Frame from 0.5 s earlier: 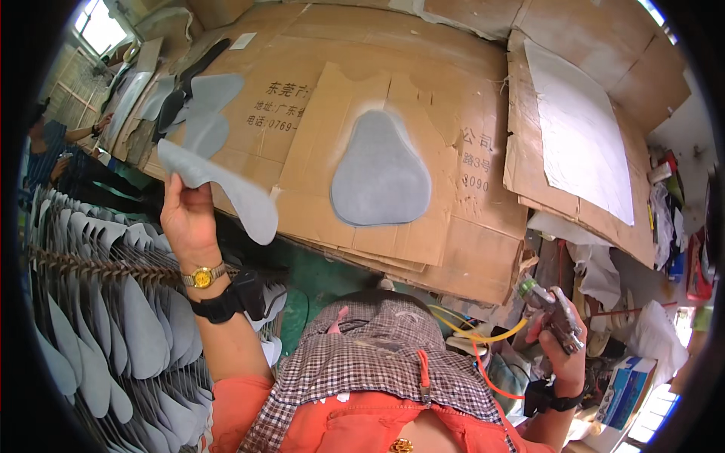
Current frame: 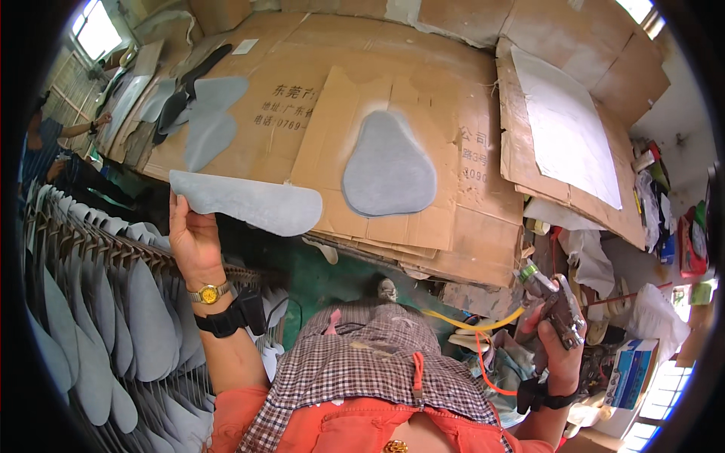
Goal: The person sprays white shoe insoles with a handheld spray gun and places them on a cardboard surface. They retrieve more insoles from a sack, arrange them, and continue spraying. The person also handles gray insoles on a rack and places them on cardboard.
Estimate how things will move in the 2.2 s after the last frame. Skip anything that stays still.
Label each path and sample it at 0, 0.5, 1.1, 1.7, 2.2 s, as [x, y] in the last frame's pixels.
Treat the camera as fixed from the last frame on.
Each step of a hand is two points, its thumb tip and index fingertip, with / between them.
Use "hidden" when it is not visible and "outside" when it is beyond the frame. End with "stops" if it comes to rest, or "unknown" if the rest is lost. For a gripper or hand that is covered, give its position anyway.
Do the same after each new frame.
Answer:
gray fabric insole piece: [246, 203] [231, 221] [244, 224] [255, 213] [267, 210]
metal spray gun: [556, 304] [539, 313] [562, 309] [553, 321] [574, 292]
left hand: [179, 198]/[177, 177] [174, 201]/[182, 183] [181, 200]/[186, 182] [201, 193]/[199, 172] [210, 183]/[207, 163]
right hand: [542, 324]/[554, 282] [523, 335]/[536, 290] [549, 334]/[558, 289] [542, 343]/[550, 303] [563, 314]/[571, 274]

